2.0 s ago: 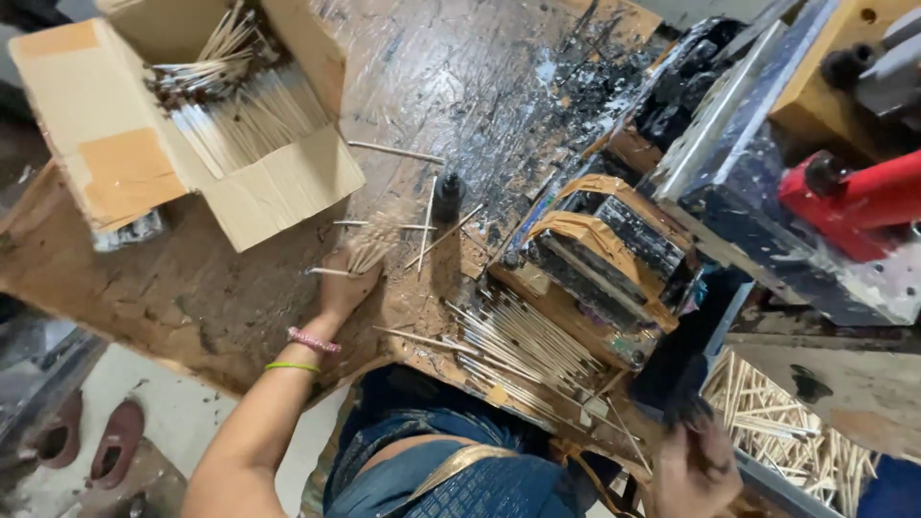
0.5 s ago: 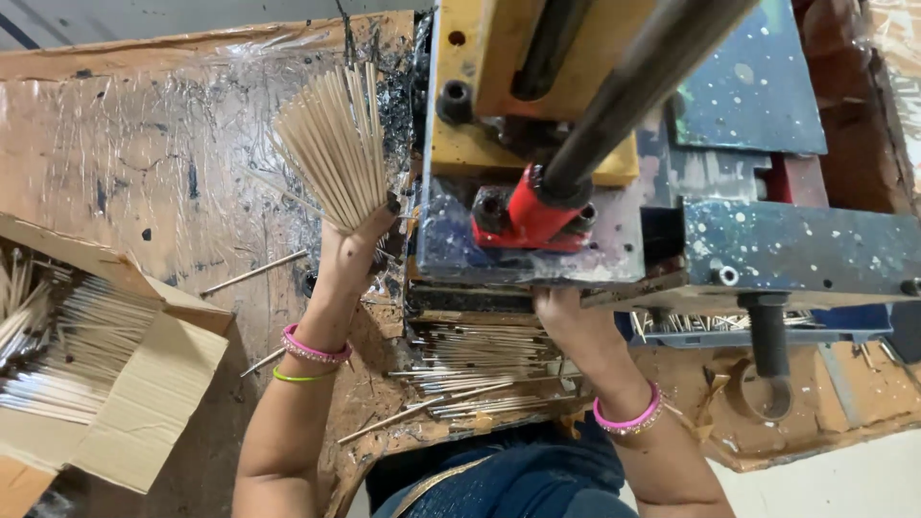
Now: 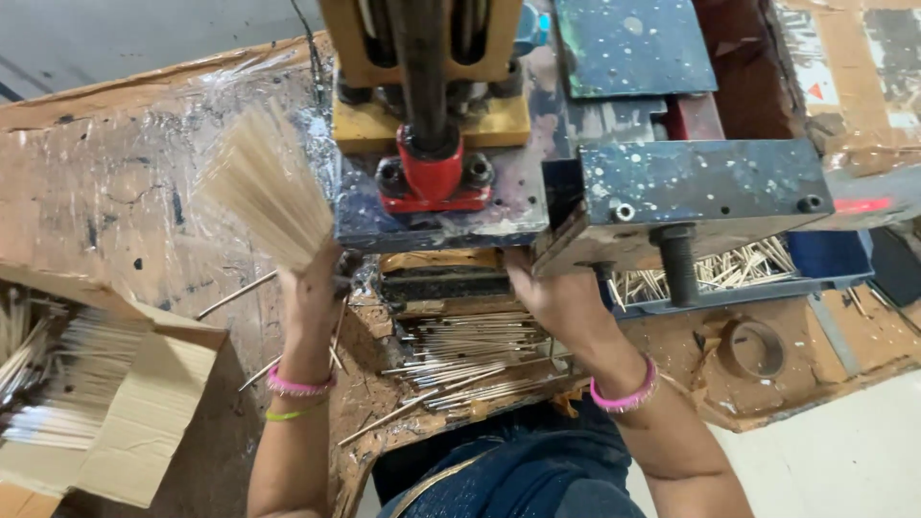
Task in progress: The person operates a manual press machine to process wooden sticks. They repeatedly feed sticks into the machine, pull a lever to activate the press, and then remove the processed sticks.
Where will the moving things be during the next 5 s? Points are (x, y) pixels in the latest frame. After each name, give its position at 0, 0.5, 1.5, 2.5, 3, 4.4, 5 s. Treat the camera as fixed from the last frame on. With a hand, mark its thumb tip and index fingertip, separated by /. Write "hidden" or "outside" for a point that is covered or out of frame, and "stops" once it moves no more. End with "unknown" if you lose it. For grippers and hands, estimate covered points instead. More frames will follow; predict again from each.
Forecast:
bundle of wooden sticks: (273, 194) (378, 340) (292, 167) (296, 279) (287, 172) (286, 263) (298, 167)
left hand: (330, 239)/(318, 223) (382, 369)/(382, 365) (351, 211)/(345, 208) (349, 314)/(346, 292) (346, 223)/(338, 218) (341, 311)/(339, 295) (357, 218)/(351, 208)
right hand: (529, 264)/(535, 253) (532, 329)/(525, 302) (508, 244)/(506, 232) (508, 305)/(499, 288) (496, 252)/(485, 225) (503, 309)/(485, 292) (506, 251)/(496, 235)

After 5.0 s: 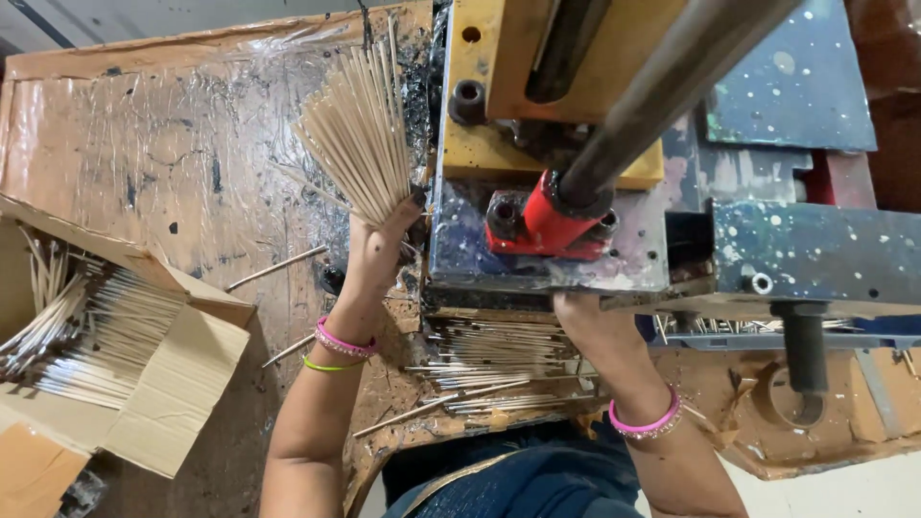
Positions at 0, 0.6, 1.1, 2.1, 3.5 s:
bundle of wooden sticks: (360, 144) (266, 347) (392, 389) (407, 379) (352, 383)
left hand: (411, 205)/(407, 194) (312, 360)/(310, 357) (389, 355)/(387, 346) (427, 390)/(421, 367) (431, 373)/(434, 357)
right hand: (563, 264)/(557, 246) (629, 303)/(636, 310) (542, 346)/(526, 317) (380, 421)/(381, 378) (505, 423)/(533, 361)

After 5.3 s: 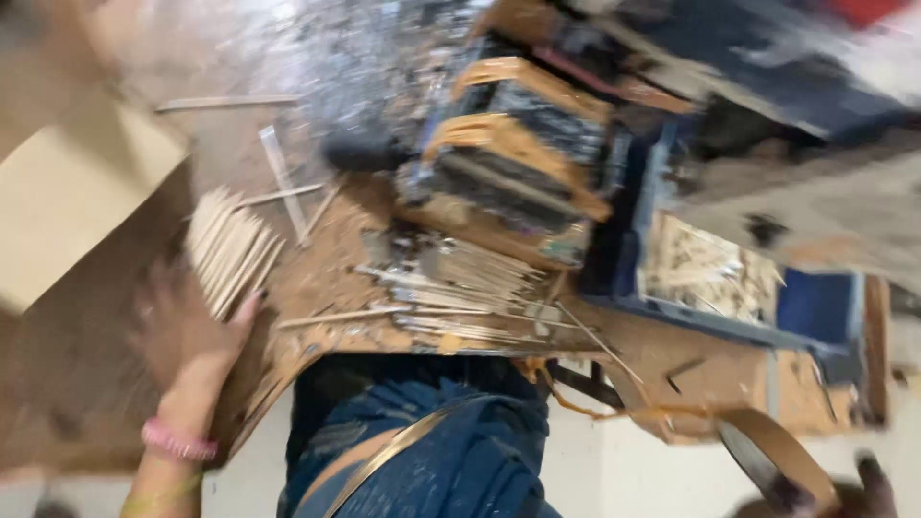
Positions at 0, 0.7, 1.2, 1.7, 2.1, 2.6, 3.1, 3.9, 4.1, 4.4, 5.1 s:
bundle of wooden sticks: (230, 252) (230, 252) (230, 252) (230, 252) (230, 252) (230, 252) (198, 267) (192, 244) (182, 245) (261, 269) (329, 126)
roll of brown tape: (774, 460) (697, 296) (647, 329) (649, 199) (633, 126) (635, 135) (779, 377) (707, 380) stops
left hand: (257, 298)/(183, 259) (354, 312)/(347, 291) (554, 247)/(603, 232) (481, 68)/(510, 84) (485, 14)/(512, 30) (457, 23)/(531, 57) (290, 263)/(262, 222) (206, 292)/(171, 272) (239, 268)/(214, 265) (286, 281)/(282, 261) (409, 183)/(413, 169)
right hand: (731, 484)/(809, 469) (689, 288)/(830, 282) (644, 332)/(688, 310) (667, 197)/(678, 196) (673, 149)/(673, 135) (688, 159)/(682, 141) (726, 362)/(755, 342) (713, 249)/(847, 233) (737, 271)/(853, 253) (645, 318)/(670, 298) (600, 233)/(602, 225)

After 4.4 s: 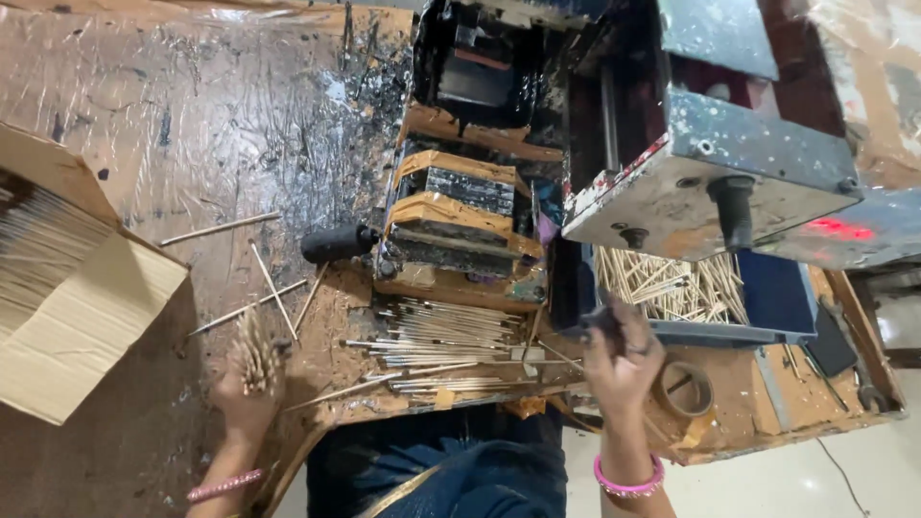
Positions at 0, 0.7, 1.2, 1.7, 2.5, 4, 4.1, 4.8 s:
bundle of wooden sticks: (256, 360) (297, 221) (296, 279) (265, 224) (303, 93) (298, 161) (291, 112) (344, 95)
single wooden stick: hidden (445, 254) (484, 276) (449, 266) (448, 159) hidden hidden hidden
single wooden stick: hidden hidden hidden hidden hidden (431, 222) (427, 188) hidden
left hand: (277, 363)/(272, 345) (365, 252)/(367, 239) (357, 305)/(351, 291) (360, 251)/(349, 236) (368, 137)/(365, 127) (341, 213)/(338, 202) (346, 172)/(343, 167) (391, 152)/(392, 139)
right hand: (593, 327)/(607, 304) (529, 260)/(527, 253) (574, 281)/(572, 274) (543, 281)/(543, 269) (517, 229)/(506, 201) (510, 247)/(507, 227) (497, 232)/(489, 207) (544, 193)/(547, 163)

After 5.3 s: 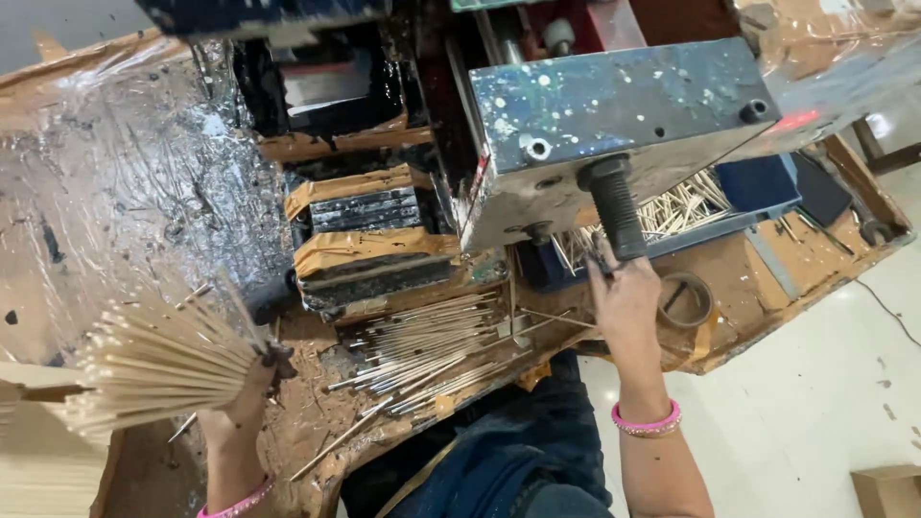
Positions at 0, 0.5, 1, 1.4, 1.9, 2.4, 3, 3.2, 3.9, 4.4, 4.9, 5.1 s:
bundle of wooden sticks: (166, 367) (194, 243) (186, 127) (200, 175) (311, 328) (158, 137) (199, 127) (191, 161) (361, 315) (167, 123) (180, 136) (178, 170)
single wooden stick: hidden hidden hidden hidden (410, 291) (347, 169) hidden hidden hidden hidden hidden hidden
single wooden stick: hidden hidden hidden hidden hidden hidden hidden hidden (421, 313) (348, 160) hidden hidden
left hand: (264, 356)/(258, 339) (270, 300)/(267, 280) (284, 179)/(279, 160) (284, 214)/(267, 192) (341, 340)/(348, 308) (257, 184)/(247, 174) (285, 185)/(278, 171) (282, 204)/(269, 188) (363, 345)/(367, 316) (268, 174)/(257, 164) (275, 186)/(263, 172) (267, 208)/(260, 198)
right hand: (591, 261)/(600, 242) (456, 260)/(437, 241) (478, 210)/(476, 201) (474, 194)/(462, 176) (523, 295)/(516, 257) (451, 215)/(418, 176) (461, 183)/(449, 144) (467, 175)/(452, 136) (464, 302)/(455, 286) (449, 181)/(407, 154) (449, 187)/(454, 174) (441, 180)/(448, 172)

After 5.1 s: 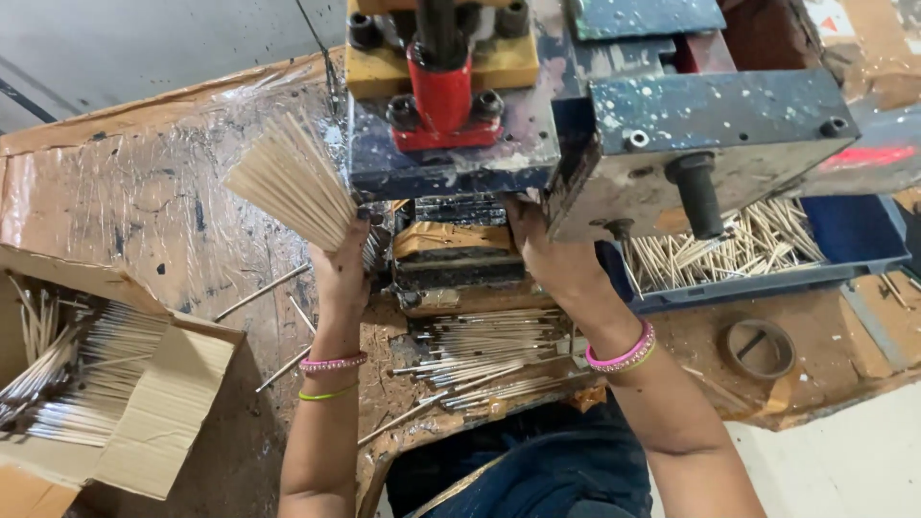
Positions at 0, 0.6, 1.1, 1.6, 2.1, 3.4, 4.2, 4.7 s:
bundle of wooden sticks: (299, 184) (406, 333) (309, 153) (319, 149) (289, 234) (316, 151) (267, 296) (308, 220)
single wooden stick: hidden (477, 326) (435, 197) (434, 189) (479, 217) hidden hidden hidden
single wooden stick: hidden hidden hidden hidden hidden hidden (352, 260) (442, 256)
left hand: (361, 222)/(355, 214) (412, 352)/(428, 322) (370, 206)/(368, 196) (377, 195)/(377, 178) (352, 268)/(333, 256) (375, 190)/(376, 184) (347, 309)/(345, 298) (361, 263)/(357, 240)
right hand: (515, 209)/(523, 203) (544, 327)/(541, 286) (531, 222)/(486, 193) (527, 226)/(529, 220) (571, 248)/(577, 255) (527, 237)/(522, 222) (642, 266)/(648, 250) (517, 264)/(507, 249)

